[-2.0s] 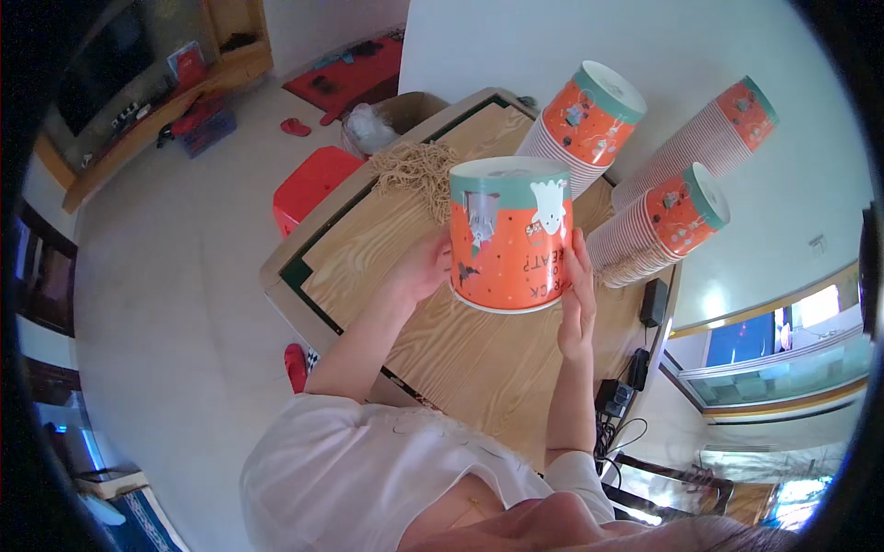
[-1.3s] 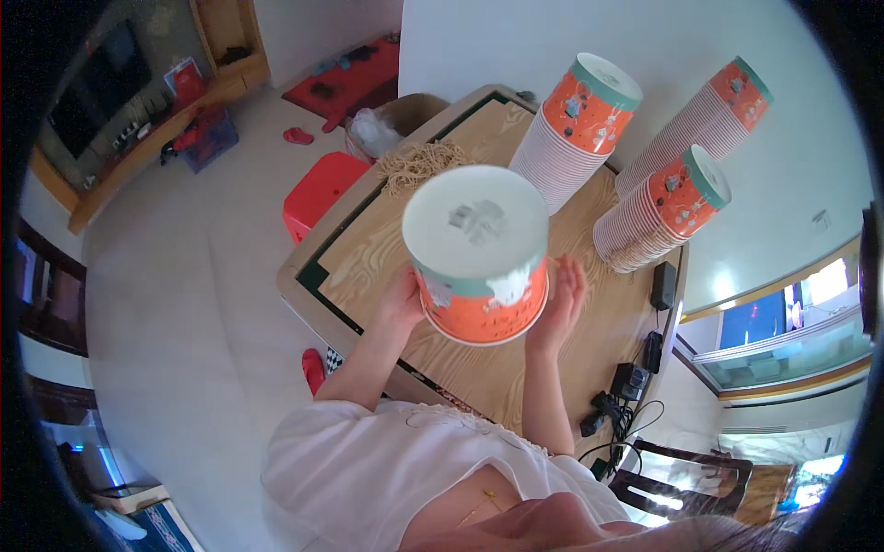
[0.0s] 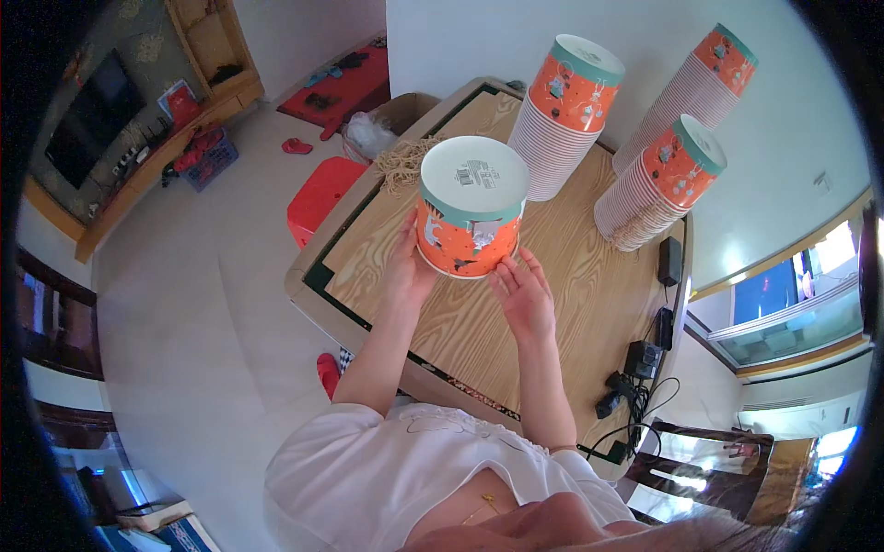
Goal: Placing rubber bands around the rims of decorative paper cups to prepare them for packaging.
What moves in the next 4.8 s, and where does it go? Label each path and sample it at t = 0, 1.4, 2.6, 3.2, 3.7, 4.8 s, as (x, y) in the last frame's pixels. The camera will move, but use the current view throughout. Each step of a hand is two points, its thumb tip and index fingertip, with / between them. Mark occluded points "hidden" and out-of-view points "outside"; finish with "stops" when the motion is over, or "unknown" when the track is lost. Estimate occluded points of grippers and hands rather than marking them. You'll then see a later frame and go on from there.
orange Halloween paper cup with teal band: (471, 207) (716, 110) (687, 155) stops
left hand: (411, 226)/(418, 209) (667, 117)/(658, 92) (647, 170)/(646, 146) (637, 184)/(634, 186) (652, 177)/(652, 173) (658, 189)/(658, 187)
right hand: (521, 267)/(521, 251) (725, 179)/(719, 178) (686, 201)/(681, 202) (685, 204)/(680, 205) (664, 203)/(666, 205) (669, 199)/(673, 197)

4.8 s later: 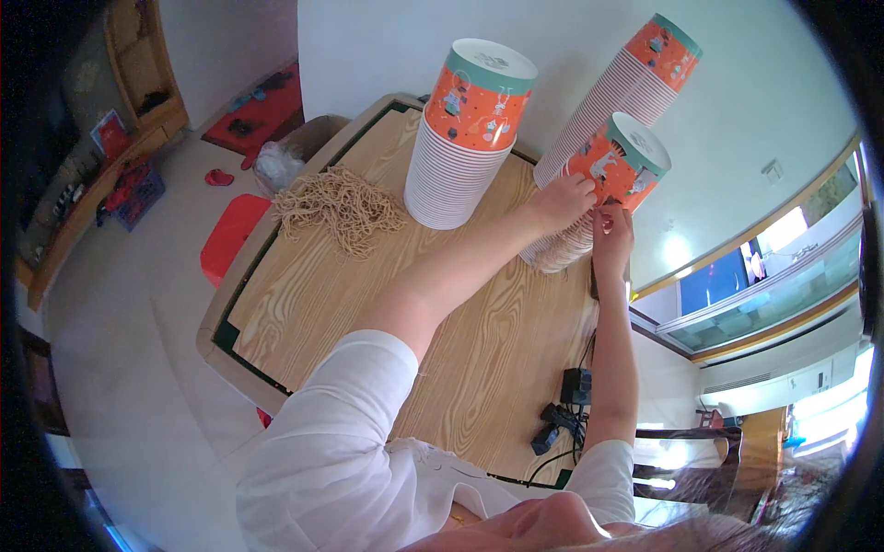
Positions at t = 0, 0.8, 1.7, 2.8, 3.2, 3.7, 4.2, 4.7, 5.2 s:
left hand: (584, 206)/(584, 203) (571, 211)/(576, 204) (551, 226)/(559, 219) (569, 206)/(574, 201) (563, 220)/(568, 217) (568, 227)/(576, 218) (569, 222)/(575, 217) (445, 270)/(446, 261) (442, 214)/(417, 185)
right hand: (597, 215)/(603, 212) (606, 224)/(611, 217) (599, 226)/(604, 217) (644, 162)/(649, 157) (654, 215)/(658, 213) (603, 232)/(605, 229) (611, 235)/(614, 230) (594, 258)/(591, 248) (512, 93)/(515, 73)

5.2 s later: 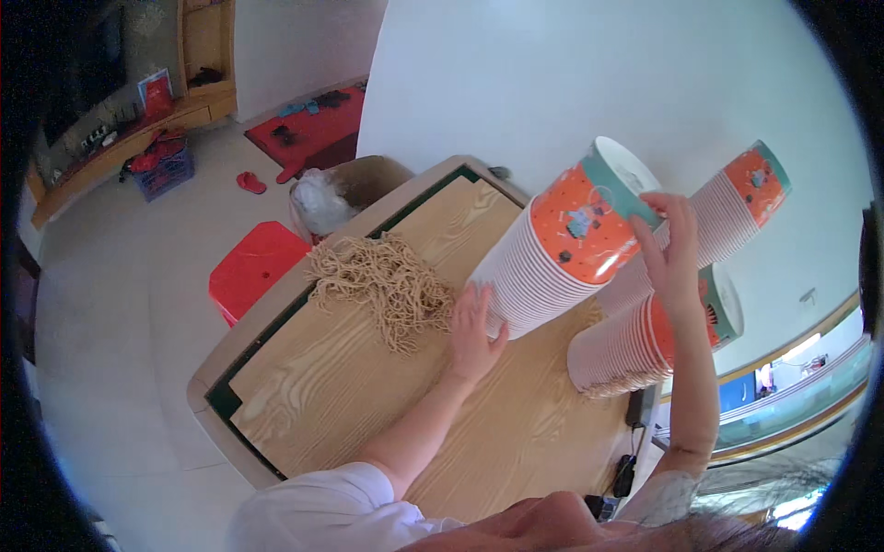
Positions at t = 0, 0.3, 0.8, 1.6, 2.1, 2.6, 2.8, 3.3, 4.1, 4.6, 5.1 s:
left hand: (504, 323)/(486, 286) (504, 322)/(485, 284) (504, 326)/(481, 287) (169, 514)/(144, 502) (193, 497)/(172, 481) (353, 477)/(349, 451) (346, 480)/(342, 454) (340, 476)/(337, 451) stops
right hand: (638, 224)/(648, 201) (630, 203)/(644, 201) (625, 203)/(634, 190) (617, 192)/(619, 168) (615, 193)/(622, 171) (519, 397)/(538, 384) (503, 415)/(515, 395) (497, 423)/(511, 402) (497, 422)/(511, 403) (647, 239)/(666, 215) (624, 204)/(631, 194)

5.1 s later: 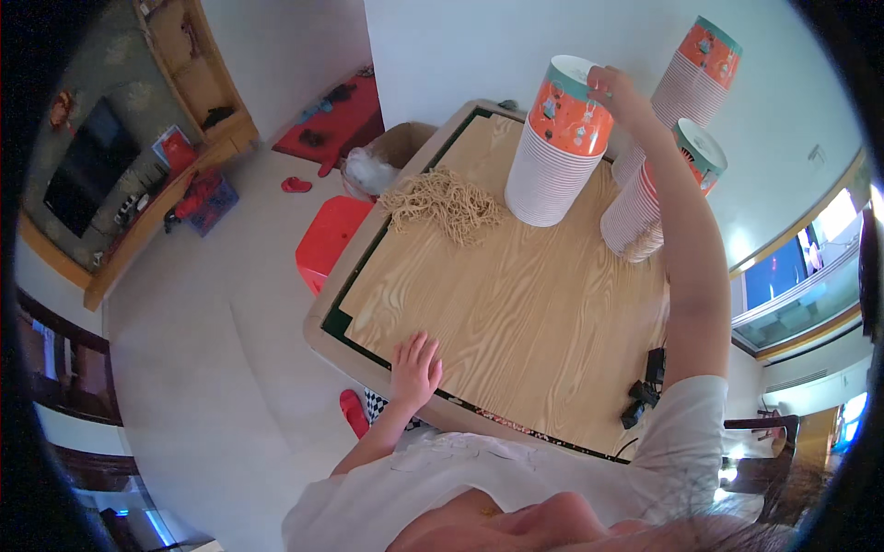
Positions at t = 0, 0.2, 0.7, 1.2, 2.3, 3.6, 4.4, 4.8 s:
orange Halloween paper cup with teal band: (572, 106) (571, 104) (574, 104) (576, 110) hidden (507, 354) (509, 345) (515, 340)

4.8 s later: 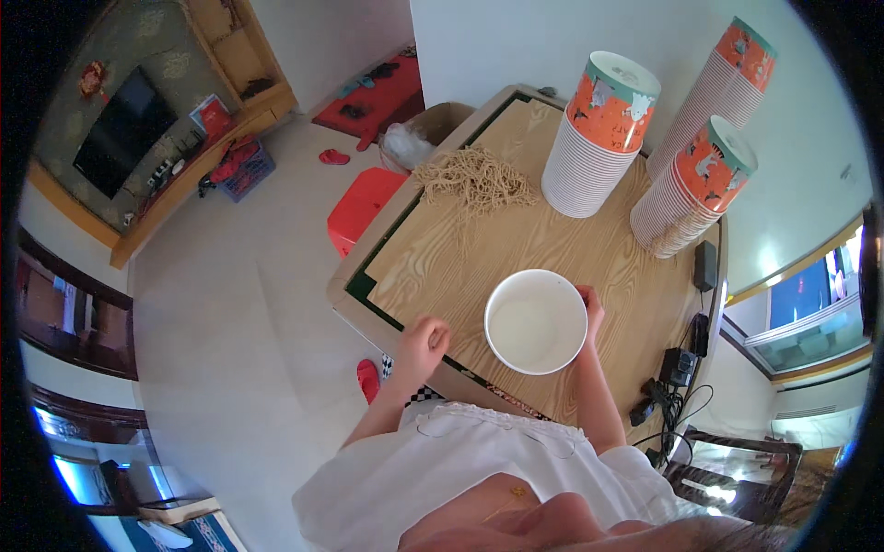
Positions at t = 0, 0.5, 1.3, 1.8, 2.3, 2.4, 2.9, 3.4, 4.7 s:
orange Halloween paper cup with teal band: (536, 322) (532, 319) (539, 321) (539, 321) (539, 321) (539, 321) (501, 353) (493, 352) (486, 349)
thin tan cord: hidden (440, 185) (508, 308) (528, 300) (526, 306) (527, 308) (505, 334) (511, 338) (520, 316)
left hand: (445, 333)/(441, 326) (402, 111)/(399, 94) (511, 312)/(510, 307) (519, 309)/(522, 301) (521, 310)/(519, 306) (522, 310)/(519, 308) (500, 335)/(498, 333) (506, 339)/(506, 336) (513, 324)/(514, 319)
right hand: (577, 292)/(576, 291) (580, 289)/(579, 288) (541, 310)/(546, 292) (533, 302)/(535, 298) (585, 297)/(585, 297) (586, 299)/(591, 293) (547, 352)/(557, 332) (522, 352)/(534, 330) (536, 336)/(539, 314)

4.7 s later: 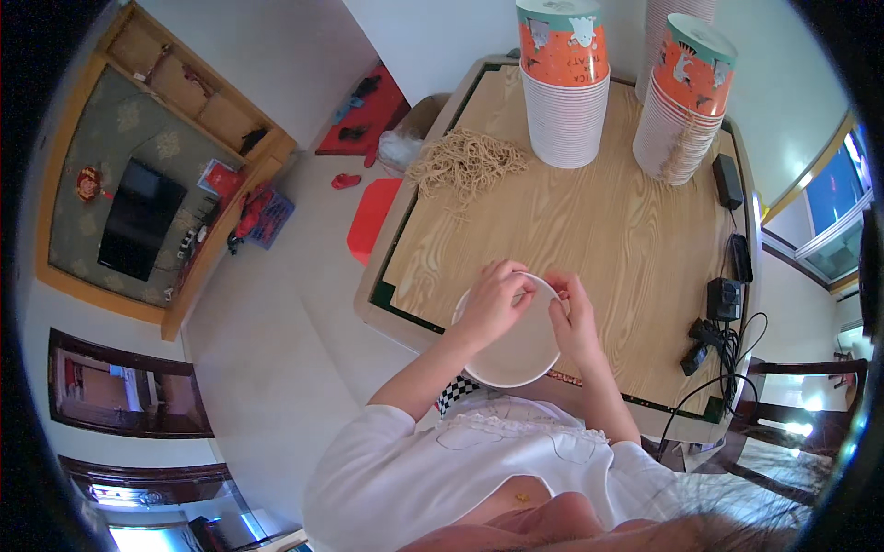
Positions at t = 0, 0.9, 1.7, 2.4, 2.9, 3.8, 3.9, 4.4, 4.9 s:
orange Halloween paper cup with teal band: (507, 328) (507, 330) (507, 329) (508, 330) (509, 331) (519, 330) (520, 330) (520, 338) (525, 346)
thin tan cord: (533, 286) (532, 288) (532, 286) (534, 285) (535, 281) (543, 275) (542, 275) (539, 275) (552, 285)
right hand: (555, 303)/(552, 279) (554, 303)/(550, 283) (553, 303)/(549, 283) (554, 289)/(548, 277) (544, 279)/(537, 282) (559, 279)/(546, 279) (555, 279)/(547, 281) (554, 279)/(547, 283) (565, 278)/(562, 279)

